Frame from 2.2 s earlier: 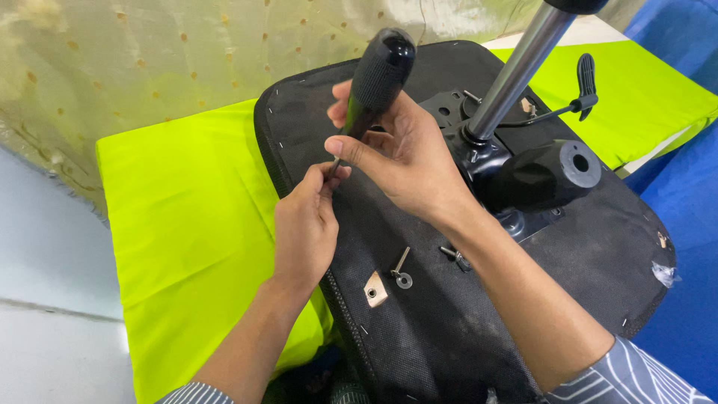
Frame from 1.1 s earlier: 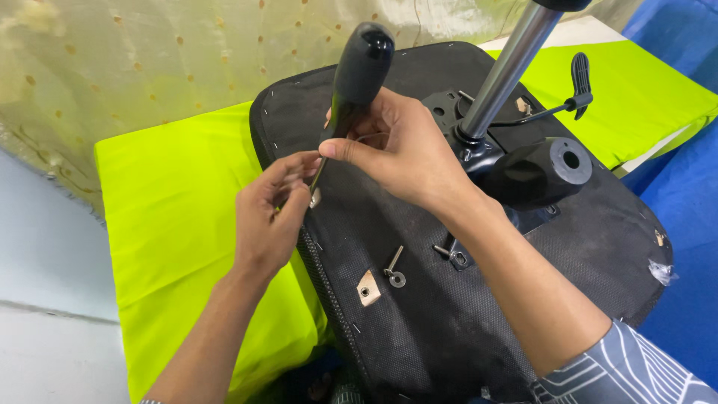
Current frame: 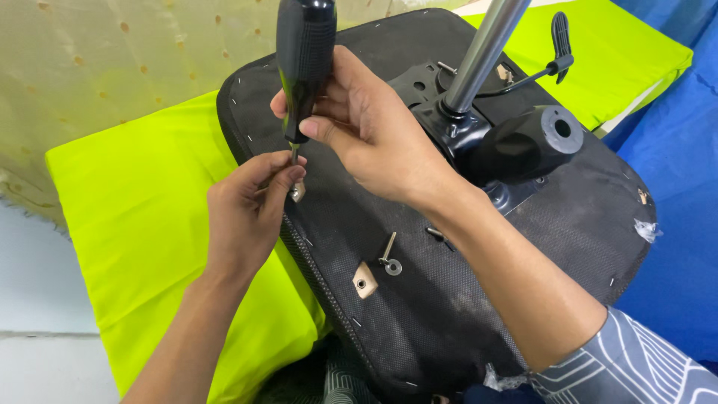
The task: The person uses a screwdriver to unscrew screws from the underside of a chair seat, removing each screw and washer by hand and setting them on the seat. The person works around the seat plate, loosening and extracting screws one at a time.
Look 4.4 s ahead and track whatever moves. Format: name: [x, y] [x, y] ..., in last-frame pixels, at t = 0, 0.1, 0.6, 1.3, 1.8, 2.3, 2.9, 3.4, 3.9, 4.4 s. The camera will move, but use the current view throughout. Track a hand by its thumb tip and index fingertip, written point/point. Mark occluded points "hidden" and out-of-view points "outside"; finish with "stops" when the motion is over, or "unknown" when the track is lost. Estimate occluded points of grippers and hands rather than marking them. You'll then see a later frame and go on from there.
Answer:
black-handled screwdriver: [302, 79] [307, 79] [292, 80] [297, 82] [277, 86] [311, 86] [291, 74] [295, 71] [284, 78] [299, 92]
left hand: [297, 172]/[301, 161] [297, 174]/[301, 161] [300, 180]/[302, 169] [296, 180]/[299, 163] [300, 188]/[289, 151] [295, 194]/[311, 154] [287, 177]/[300, 151] [294, 178]/[293, 159] stops
right hand: [307, 126]/[290, 80] [313, 127]/[296, 79] [285, 137]/[291, 81] [275, 140]/[278, 95] [265, 142]/[262, 106] [288, 138]/[286, 98] [273, 125]/[271, 96] [264, 127]/[268, 64] [264, 142]/[274, 92] [262, 141]/[273, 86]

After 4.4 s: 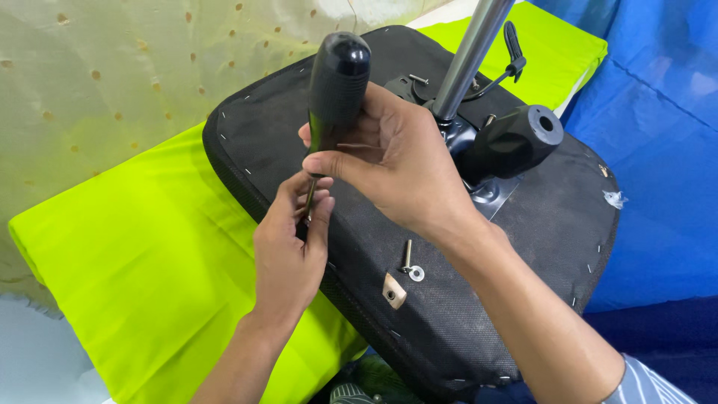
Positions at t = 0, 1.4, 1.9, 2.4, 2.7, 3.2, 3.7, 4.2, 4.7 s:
black-handled screwdriver: [331, 112] [314, 112] [355, 101] [347, 112] [327, 111] [355, 119] [354, 112] [334, 107] [346, 106]
right hand: [310, 165]/[312, 110] [312, 166]/[300, 102] [319, 163]/[343, 119] [314, 174]/[338, 135] [316, 161]/[323, 100] [305, 166]/[326, 140] [318, 162]/[338, 123] [324, 163]/[327, 100] [315, 164]/[334, 81]

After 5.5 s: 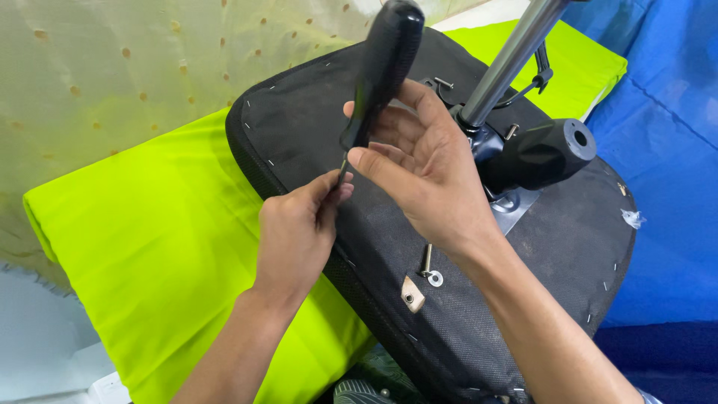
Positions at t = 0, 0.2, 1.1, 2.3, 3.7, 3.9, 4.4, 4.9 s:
black-handled screwdriver: [376, 85] [382, 91] [377, 98] [399, 142] [392, 131] [388, 121] [380, 131] [363, 128]
left hand: [339, 193]/[345, 174] [333, 202]/[350, 172] [343, 200]/[353, 180] [342, 205]/[341, 196] [359, 213]/[346, 182] [345, 204]/[347, 187] [345, 210]/[339, 182] [330, 209]/[341, 188]
right hand: [358, 159]/[375, 89] [357, 149]/[370, 105] [365, 149]/[379, 76] [348, 172]/[372, 130] [354, 161]/[393, 125] [351, 159]/[396, 122] [350, 173]/[370, 151] [361, 169]/[372, 113]

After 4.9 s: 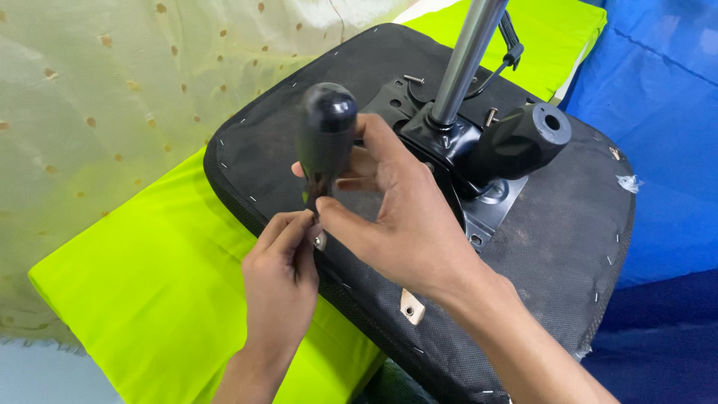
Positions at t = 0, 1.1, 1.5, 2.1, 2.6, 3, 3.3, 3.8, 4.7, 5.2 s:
black-handled screwdriver: [323, 153] [346, 129] [336, 134] [364, 134] [383, 135] [370, 136] [367, 135] [358, 137] [346, 143] [354, 127]
left hand: [311, 235]/[317, 213] [326, 245]/[321, 211] [316, 245]/[312, 216] [315, 238]/[313, 203] [311, 237]/[301, 202] [310, 237]/[309, 214] [309, 237]/[312, 219] [320, 237]/[301, 203] [322, 234]/[316, 215] [319, 234]/[313, 215]
right hand: [323, 201]/[323, 142] [333, 173]/[334, 152] [327, 182]/[330, 155] [344, 179]/[339, 148] [356, 177]/[358, 141] [345, 184]/[340, 132] [341, 187]/[335, 135] [336, 190]/[328, 141] [325, 197]/[307, 156] [331, 186]/[321, 143]

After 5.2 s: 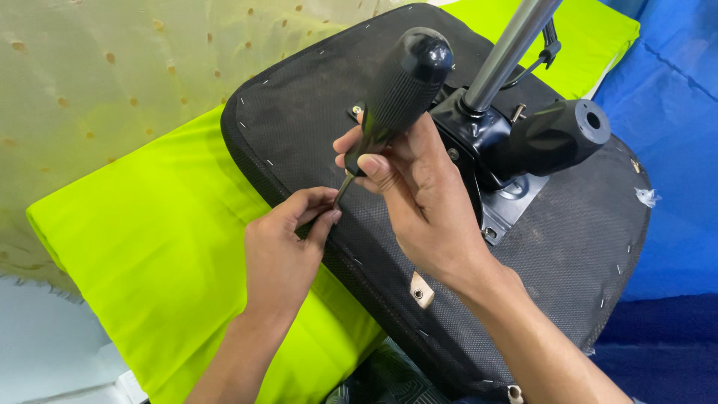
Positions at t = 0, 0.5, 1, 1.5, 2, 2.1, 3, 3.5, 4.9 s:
black-handled screwdriver: [392, 105] [375, 95] [352, 104] [351, 111] [366, 114] [356, 111] [360, 108] [382, 125] [372, 94]
left hand: [335, 212]/[331, 192] [334, 212]/[332, 194] [339, 207]/[334, 195] [334, 209]/[337, 194] [340, 201]/[343, 187] [334, 207]/[348, 182] [364, 212]/[355, 186] [351, 199]/[356, 176] [337, 195]/[350, 177]
right hand: [365, 161]/[362, 115] [351, 150]/[352, 118] [321, 168]/[343, 118] [333, 173]/[343, 105] [352, 175]/[342, 83] [352, 171]/[338, 113] [347, 171]/[350, 132] [361, 185]/[343, 87] [350, 153]/[353, 113]

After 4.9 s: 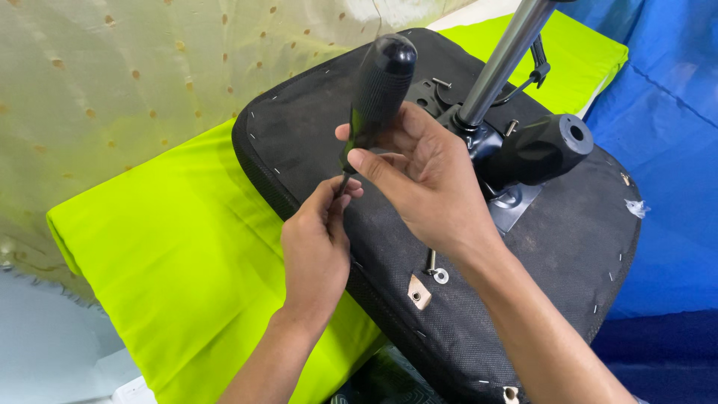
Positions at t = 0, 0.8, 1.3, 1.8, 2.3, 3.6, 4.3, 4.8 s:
black-handled screwdriver: [372, 105] [380, 104] [381, 102] [372, 102] [388, 109] [433, 133] [580, 142] [619, 165]
left hand: [341, 199]/[352, 182] [351, 202]/[354, 189] [347, 206]/[352, 189] [341, 210]/[356, 180] [343, 208]/[352, 191] [347, 225]/[347, 180] [346, 214]/[349, 201] [437, 195]/[451, 169]
right hand: [352, 157]/[355, 122] [354, 156]/[366, 114] [357, 157]/[370, 107] [355, 154]/[357, 103] [354, 173]/[358, 118] [379, 174]/[408, 162] [516, 142]/[537, 135] [566, 152]/[593, 151]

